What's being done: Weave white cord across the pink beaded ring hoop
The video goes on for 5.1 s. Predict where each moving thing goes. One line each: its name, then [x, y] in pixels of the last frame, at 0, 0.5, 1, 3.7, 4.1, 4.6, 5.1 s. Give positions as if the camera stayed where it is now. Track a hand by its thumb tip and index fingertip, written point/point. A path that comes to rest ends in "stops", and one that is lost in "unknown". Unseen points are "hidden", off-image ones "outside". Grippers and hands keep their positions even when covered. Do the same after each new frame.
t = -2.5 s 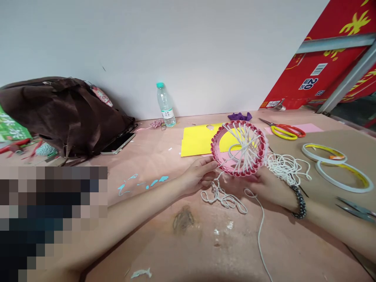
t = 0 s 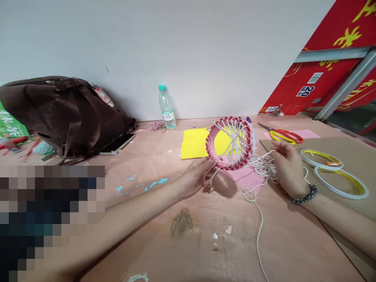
pink beaded ring hoop: [230, 143] [240, 156] [231, 153] [231, 155] [236, 163] stops
long white cord: [263, 167] [284, 172] [284, 172] [277, 177] [282, 174] stops
left hand: [216, 162]/[217, 165] [223, 167]/[225, 169] [221, 169]/[223, 163] [221, 170]/[224, 161] [223, 176]/[230, 168] stops
right hand: [269, 152]/[269, 143] [234, 185]/[226, 174] unknown

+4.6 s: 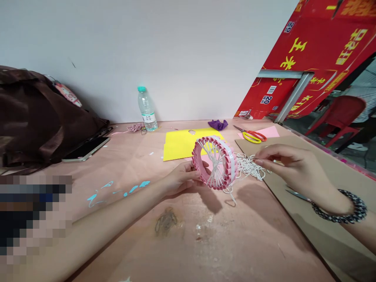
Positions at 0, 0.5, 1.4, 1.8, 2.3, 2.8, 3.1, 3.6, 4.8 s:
pink beaded ring hoop: [214, 163] [215, 163] [213, 163] [214, 166] [201, 152] [200, 155] [201, 156] [196, 152] [198, 144]
long white cord: [249, 168] [249, 167] [246, 167] [247, 167] [245, 163] [232, 169] [229, 174] stops
left hand: [203, 174]/[209, 167] [203, 175]/[209, 168] [201, 176]/[208, 167] [203, 176]/[209, 167] [197, 165]/[202, 160] [194, 166]/[201, 161] [196, 167]/[201, 161] [194, 163]/[197, 156] [193, 158]/[192, 154]
right hand: [258, 160]/[259, 164] [257, 160]/[258, 163] [253, 159]/[254, 161] [246, 161]/[245, 162] [217, 136]/[215, 138] [219, 137]/[213, 131] [214, 141]/[215, 142] [206, 149]/[208, 144] [216, 140]/[212, 138]

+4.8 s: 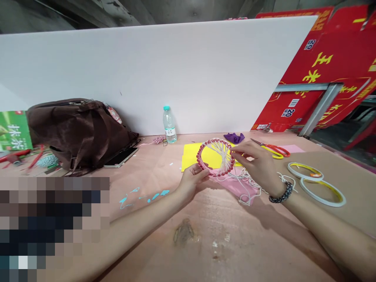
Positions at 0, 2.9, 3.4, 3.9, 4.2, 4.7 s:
pink beaded ring hoop: [216, 157] [200, 150] [200, 149] [203, 149] [207, 150] [209, 152]
long white cord: [248, 183] hidden hidden [253, 179] [248, 147] [242, 160]
left hand: [211, 170]/[209, 165] [199, 160]/[196, 160] [199, 159]/[196, 159] [200, 160]/[198, 159] [202, 163]/[201, 160] [203, 164]/[202, 160]

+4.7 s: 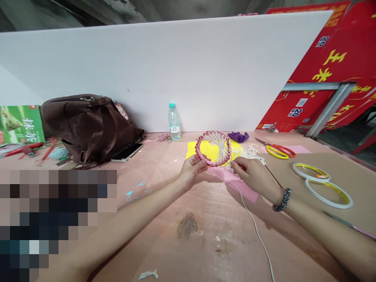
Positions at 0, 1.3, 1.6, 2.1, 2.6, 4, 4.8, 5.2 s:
pink beaded ring hoop: [213, 149] [220, 152] [219, 152] [212, 148] [216, 150] [225, 151] stops
long white cord: [247, 157] [247, 160] [232, 178] [226, 184] [219, 191] [220, 215] [219, 211] [218, 212]
left hand: [207, 161]/[206, 157] [214, 168]/[210, 160] [214, 167]/[210, 160] [209, 162]/[206, 157] [211, 164]/[209, 158] [229, 185]/[229, 182] [226, 185]/[226, 191] [222, 186]/[221, 187]
right hand: [234, 164]/[237, 173] [232, 164]/[237, 177] [223, 183]/[229, 194] [222, 179]/[227, 185] [215, 200]/[223, 212] [232, 167]/[234, 168] [233, 163]/[234, 164] [233, 163]/[235, 165]

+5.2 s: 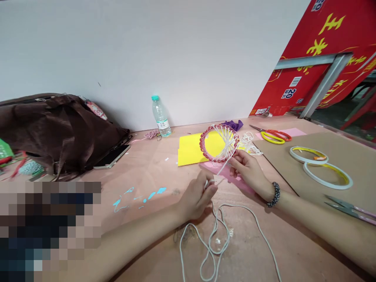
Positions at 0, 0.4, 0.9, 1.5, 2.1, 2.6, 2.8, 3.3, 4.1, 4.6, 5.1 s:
long white cord: [215, 214] [219, 219] [213, 211] [210, 202] [211, 200] [214, 223] [211, 194] [213, 220] [208, 200] [215, 232] [210, 199]
left hand: [217, 184]/[217, 185] [232, 210]/[228, 209] [225, 188]/[225, 192] [221, 182]/[220, 179] [222, 183]/[218, 170] [233, 216]/[225, 213] [223, 186]/[220, 181] [232, 206]/[225, 206] [220, 182]/[217, 181] [236, 218]/[228, 216] [226, 187]/[224, 187]

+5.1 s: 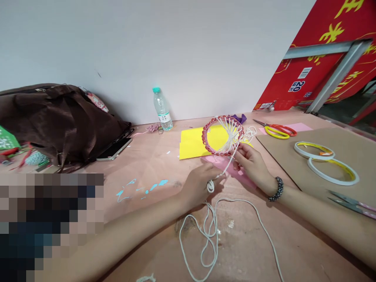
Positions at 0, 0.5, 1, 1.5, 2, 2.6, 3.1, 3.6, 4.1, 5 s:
long white cord: [210, 192] [213, 182] [215, 196] [220, 221] [217, 209] [215, 202] [211, 182] [214, 187] [218, 216] [215, 181]
left hand: [226, 180]/[224, 180] [224, 181]/[222, 177] [227, 188]/[221, 181] [236, 209]/[230, 206] [232, 194]/[231, 193] [229, 190]/[229, 186] [220, 177]/[222, 171] [224, 183]/[219, 172] [234, 206]/[227, 202] [221, 184]/[221, 176]

